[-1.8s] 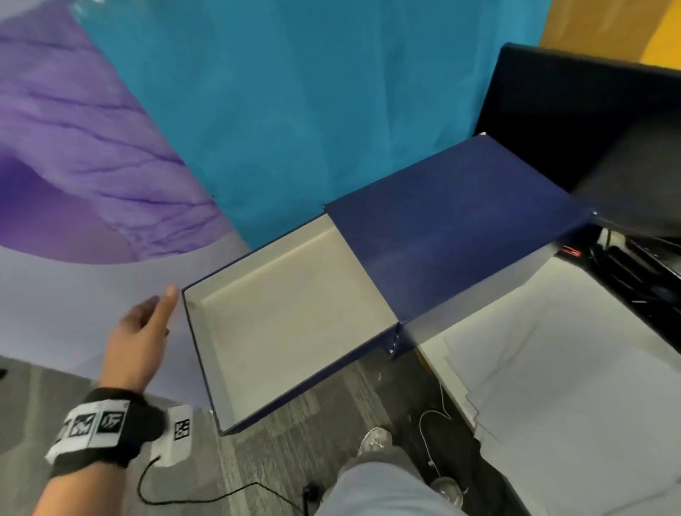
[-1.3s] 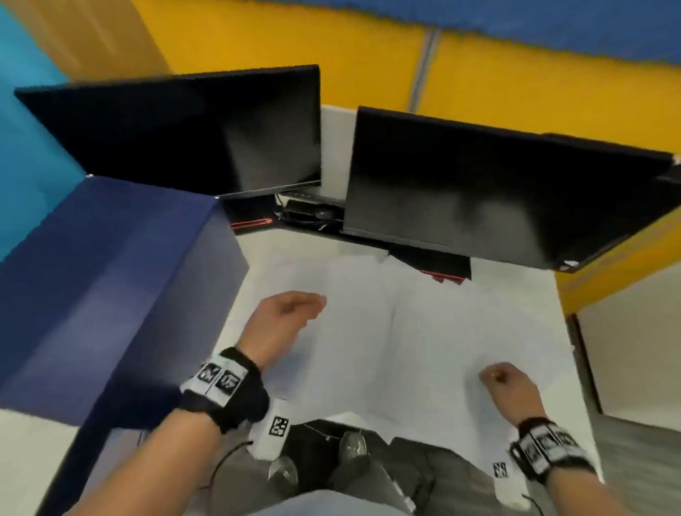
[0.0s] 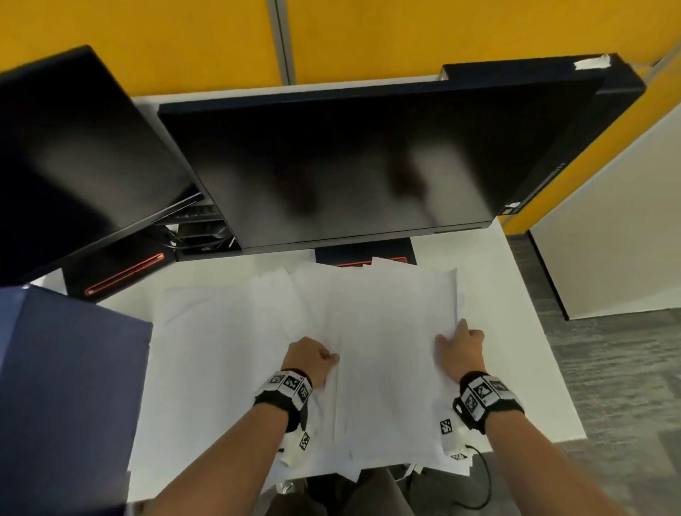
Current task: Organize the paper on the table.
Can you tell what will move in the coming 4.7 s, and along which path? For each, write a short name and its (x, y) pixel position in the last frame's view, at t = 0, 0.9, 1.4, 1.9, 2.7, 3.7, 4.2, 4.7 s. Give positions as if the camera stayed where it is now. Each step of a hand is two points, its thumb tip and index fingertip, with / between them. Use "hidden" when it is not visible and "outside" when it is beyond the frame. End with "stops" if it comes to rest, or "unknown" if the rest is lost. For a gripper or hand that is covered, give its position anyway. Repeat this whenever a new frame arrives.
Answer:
stack of white paper sheets: (340, 367) (326, 375) (339, 368) (346, 362) (340, 385) (329, 378) (315, 380) (320, 358)
left hand: (340, 356)/(329, 374) (226, 361)/(172, 369) (282, 334)/(267, 335) (303, 329)/(292, 330) (305, 424)/(291, 436) (244, 352)/(203, 364) (199, 337)/(182, 344) (265, 328)/(256, 317)
right hand: (442, 336)/(458, 329) (445, 337)/(468, 331) (409, 329)/(426, 315) (405, 324)/(419, 313) (406, 403)/(425, 374) (389, 334)/(401, 330) (397, 340)/(429, 321) (340, 335)/(346, 327)

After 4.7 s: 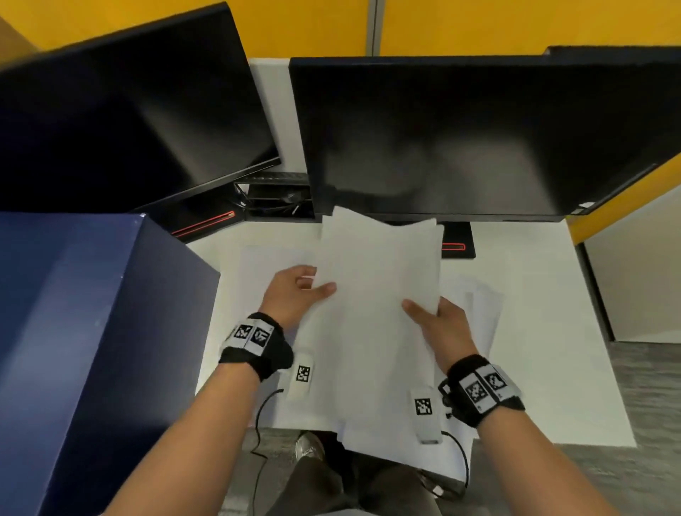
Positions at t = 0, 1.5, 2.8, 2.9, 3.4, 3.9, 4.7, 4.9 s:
stack of white paper sheets: (375, 325) (372, 353) (394, 366) (394, 364) (393, 362) (392, 362) (388, 355) (384, 360)
left hand: (336, 285)/(327, 274) (288, 314)/(249, 313) (341, 333)/(333, 341) (337, 323)/(331, 331) (367, 338)/(322, 312) (352, 337)/(338, 335) (327, 325)/(319, 325) (324, 366)/(320, 378)
right hand: (406, 301)/(409, 296) (441, 320)/(468, 312) (428, 343)/(457, 336) (430, 339)/(462, 334) (382, 275)/(371, 264) (398, 249)/(419, 269) (446, 334)/(458, 349) (435, 369)/(439, 370)

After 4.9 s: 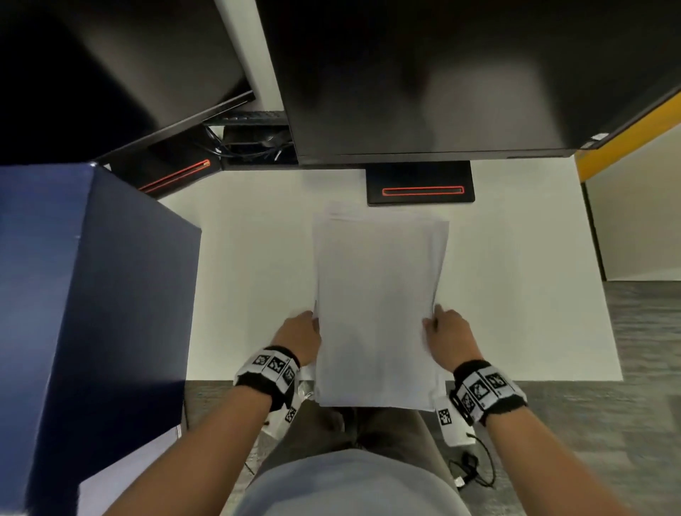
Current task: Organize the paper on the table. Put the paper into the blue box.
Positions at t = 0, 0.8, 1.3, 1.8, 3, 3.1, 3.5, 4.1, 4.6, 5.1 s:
stack of white paper sheets: (378, 311) (375, 313) (377, 311) (375, 283) (393, 234) (394, 240) (398, 224) (400, 226) (390, 209) (409, 222)
left hand: (317, 320)/(314, 331) (310, 362)/(311, 374) (355, 275)/(320, 270) (339, 264)/(334, 249) (338, 233)/(322, 201) (339, 228)/(329, 204) (353, 216)/(332, 184) (328, 154)/(324, 144) (346, 216)/(327, 194) (357, 215)/(345, 210)
right hand: (430, 318)/(433, 318) (442, 363)/(439, 373) (395, 284)/(426, 282) (422, 285)/(429, 257) (437, 250)/(464, 213) (440, 243)/(464, 218) (455, 221)/(483, 201) (485, 158)/(487, 172) (430, 222)/(445, 202) (448, 229)/(478, 201)

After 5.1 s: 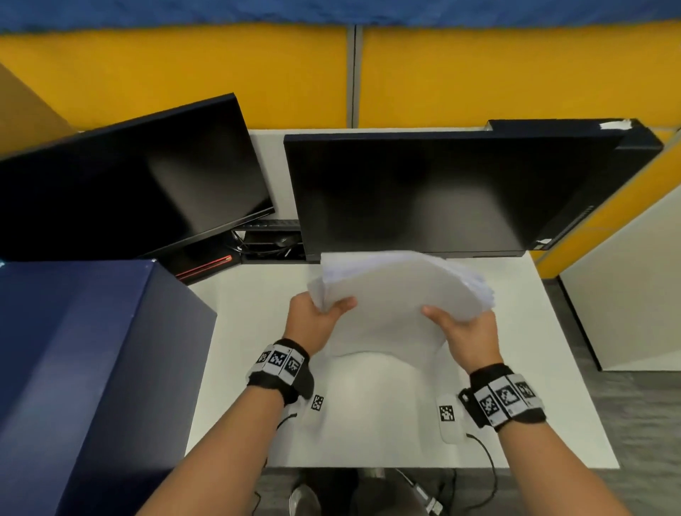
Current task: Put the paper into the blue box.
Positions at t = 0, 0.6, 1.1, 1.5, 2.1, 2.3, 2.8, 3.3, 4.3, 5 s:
stack of white paper sheets: (394, 305) (395, 303) (401, 305) (397, 305) (372, 274) (398, 277) (399, 316) (399, 313) (389, 303) (393, 317)
left hand: (353, 300)/(343, 296) (351, 303)/(343, 289) (353, 250)/(347, 256) (369, 273)/(358, 265) (286, 261)/(288, 254) (295, 295)/(280, 278) (337, 334)/(331, 311) (334, 325)/(332, 314) (320, 291)/(322, 296) (327, 321)/(331, 306)
right hand: (424, 311)/(443, 290) (428, 309)/(441, 297) (460, 252)/(458, 266) (437, 295)/(448, 269) (455, 313)/(455, 297) (469, 304)/(479, 279) (451, 334)/(458, 311) (450, 325)/(454, 315) (478, 290)/(468, 301) (445, 327)/(452, 310)

